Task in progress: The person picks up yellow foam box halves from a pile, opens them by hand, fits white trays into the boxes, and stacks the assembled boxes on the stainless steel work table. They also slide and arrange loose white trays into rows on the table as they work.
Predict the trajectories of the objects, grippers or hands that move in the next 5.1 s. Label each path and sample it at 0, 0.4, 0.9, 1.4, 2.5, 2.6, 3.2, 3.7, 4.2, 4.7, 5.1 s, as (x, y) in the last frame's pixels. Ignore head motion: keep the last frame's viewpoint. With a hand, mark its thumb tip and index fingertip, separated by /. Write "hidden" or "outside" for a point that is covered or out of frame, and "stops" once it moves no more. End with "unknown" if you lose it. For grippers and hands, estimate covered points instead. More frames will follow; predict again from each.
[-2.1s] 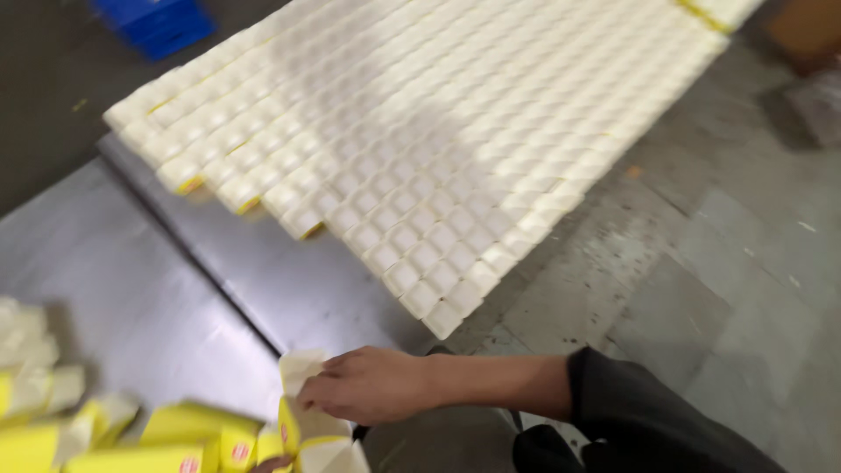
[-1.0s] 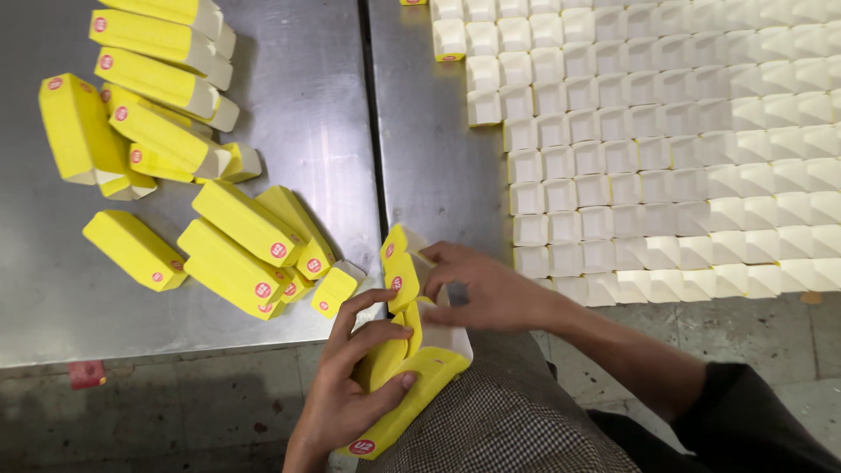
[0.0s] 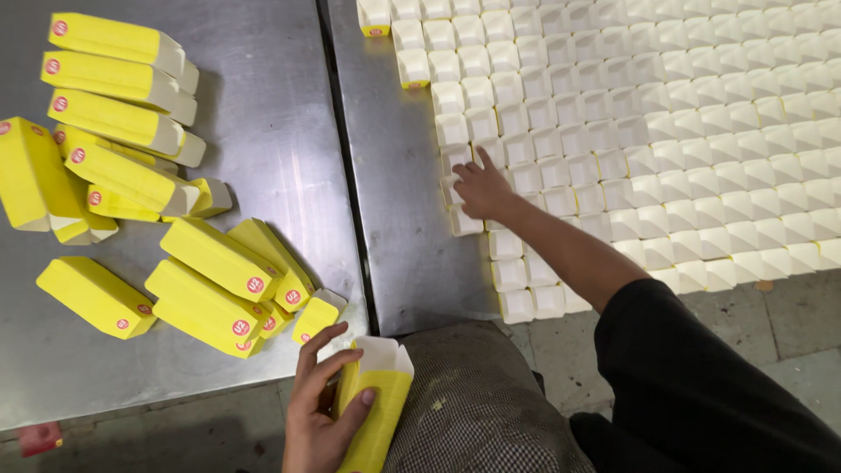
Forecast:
nested stack of yellow paper cups: (373, 405) (371, 409) (376, 434) (368, 456) (392, 397) (392, 397) (391, 414) (398, 444) (373, 441) (369, 436) (366, 435)
three yellow-and-white paper cups: hidden hidden hidden hidden (394, 340) (396, 336) (409, 321) (400, 328) (480, 286) (477, 276) (476, 279)
left hand: (370, 390)/(361, 355) (368, 390)/(359, 353) (375, 409)/(368, 377) (371, 421)/(366, 390) (389, 395)/(380, 369) (390, 393)/(382, 366) (389, 409)/(379, 379) (399, 424)/(391, 391) (377, 413)/(365, 382) (372, 408)/(364, 376) (367, 408)/(360, 377)
right hand: (466, 205)/(461, 190) (447, 217)/(443, 187) (395, 379)/(371, 361) (404, 409)/(381, 387) (403, 381)/(398, 356) (405, 383)/(393, 357) (420, 323)/(418, 309) (419, 374)/(418, 346) (487, 304)/(483, 289) (486, 289)/(484, 278) (487, 299)/(483, 280)

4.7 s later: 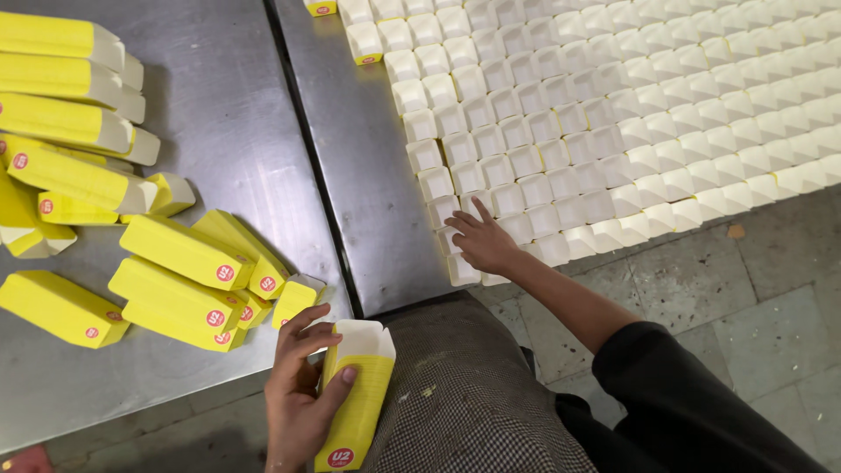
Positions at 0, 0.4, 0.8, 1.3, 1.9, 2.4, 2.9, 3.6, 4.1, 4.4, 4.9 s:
nested stack of yellow paper cups: (353, 394) (350, 395) (347, 399) (348, 399) (319, 374) (327, 360) (364, 375) (366, 363) (362, 365) (368, 363) (362, 347)
three yellow-and-white paper cups: hidden hidden hidden hidden hidden hidden hidden (359, 263) (364, 252) (339, 260) (336, 250)
left hand: (355, 368)/(342, 336) (349, 369)/(339, 339) (346, 371)/(333, 340) (348, 371)/(336, 342) (286, 342)/(271, 313) (293, 338)/(286, 307) (354, 345)/(349, 311) (357, 348)/(348, 316) (356, 356)/(342, 322) (364, 357)/(352, 324) (362, 346)/(352, 304)
right hand: (465, 256)/(461, 244) (466, 264)/(461, 246) (489, 314)/(494, 300) (489, 305)/(489, 275) (394, 217)/(385, 188) (366, 220)/(366, 206) (374, 323)/(356, 315) (377, 281)/(370, 273) (374, 242)/(374, 229) (377, 310)/(377, 291) (379, 290)/(370, 282)

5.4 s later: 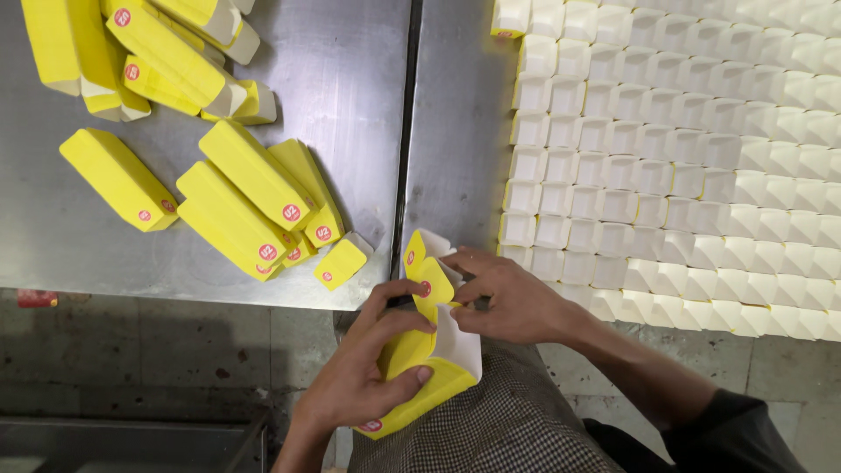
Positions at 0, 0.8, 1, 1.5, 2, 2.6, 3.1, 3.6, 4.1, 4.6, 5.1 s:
nested stack of yellow paper cups: (420, 371) (396, 331) (395, 327) (388, 326) (391, 352) (399, 377) (405, 379) (365, 365) (370, 355) (395, 412) (358, 417)
three yellow-and-white paper cups: (430, 269) (493, 82) (498, 85) stops
three yellow-and-white paper cups: hidden hidden hidden hidden (434, 284) (442, 325) (436, 311) (491, 198) (500, 207) stops
left hand: (423, 374)/(426, 331) (382, 328)/(382, 300) (382, 324)/(381, 297) (372, 316)/(373, 291) (383, 333)/(382, 308) (390, 363)/(384, 339) (398, 369)/(395, 344) (348, 331)/(345, 309) (354, 333)/(354, 294) (386, 401)/(399, 361) (351, 409)/(362, 367)
right hand: (457, 317)/(450, 308) (500, 101)/(498, 95) (506, 101)/(505, 96) (425, 222)/(419, 216) (449, 278)/(435, 278) (446, 294)/(443, 281) (438, 335)/(447, 322) (484, 206)/(486, 197) (472, 225)/(472, 210) (429, 398)/(413, 379) (402, 371)/(406, 357)

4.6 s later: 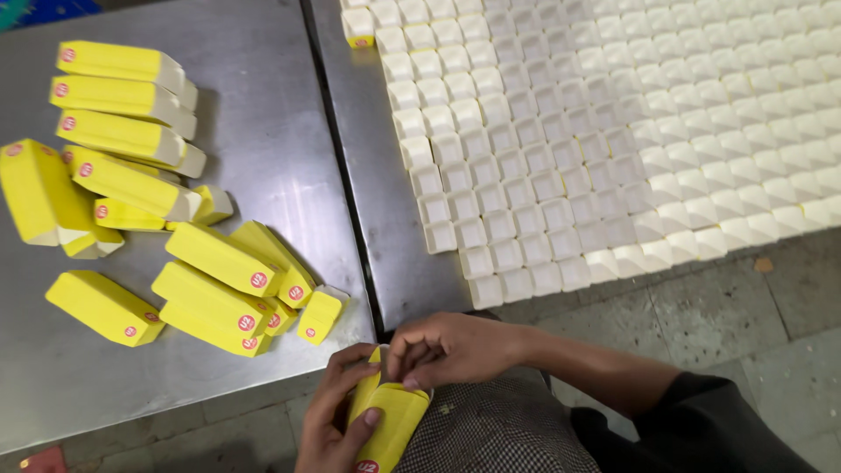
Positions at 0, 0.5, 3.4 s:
nested stack of yellow paper cups: (389, 418) (355, 435) (389, 299)
left hand: (377, 409)/(379, 368) (346, 429)/(347, 385) (388, 299)/(372, 271)
right hand: (406, 382)/(389, 371) (382, 374)/(385, 361) (401, 248)/(395, 239)

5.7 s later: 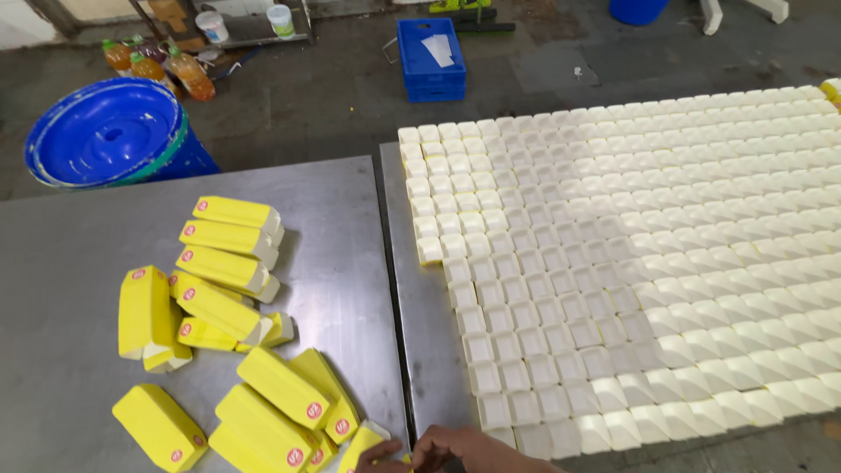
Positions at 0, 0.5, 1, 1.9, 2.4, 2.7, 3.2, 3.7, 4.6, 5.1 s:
three yellow-and-white paper cups: hidden (435, 471) (431, 442) (434, 316) (438, 300) stops
left hand: (423, 465)/(422, 444) outside/(435, 472) outside outside outside outside outside outside outside outside

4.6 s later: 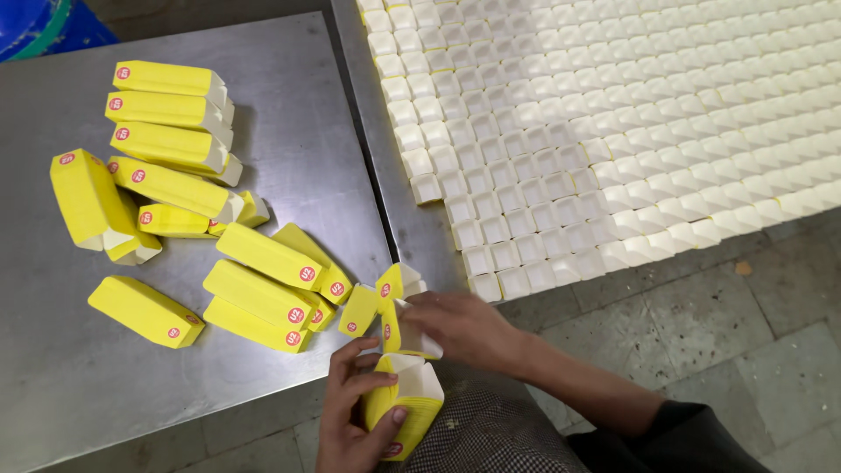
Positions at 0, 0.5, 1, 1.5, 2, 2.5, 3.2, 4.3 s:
nested stack of yellow paper cups: (405, 406) (369, 424) (340, 416) (342, 403) (353, 416) (336, 421) (331, 426) (336, 421)
three yellow-and-white paper cups: (406, 309) (345, 342) (431, 249) (426, 244) stops
single yellow-and-white paper cup: hidden hidden hidden hidden hidden (395, 331) (461, 297) (435, 305)
left hand: (403, 409)/(394, 381) (368, 430)/(359, 397) (338, 416)/(326, 387) (339, 401)/(331, 370) (356, 416)/(351, 378) (333, 418)/(327, 387) (330, 423)/(322, 392) (340, 415)/(329, 385)
right hand: (421, 330)/(410, 313) (386, 381)/(389, 364) (441, 262)/(440, 254) (426, 275)/(421, 260) (372, 403)/(360, 389) (417, 340)/(418, 326) (466, 314)/(458, 307) (367, 370)/(354, 361)

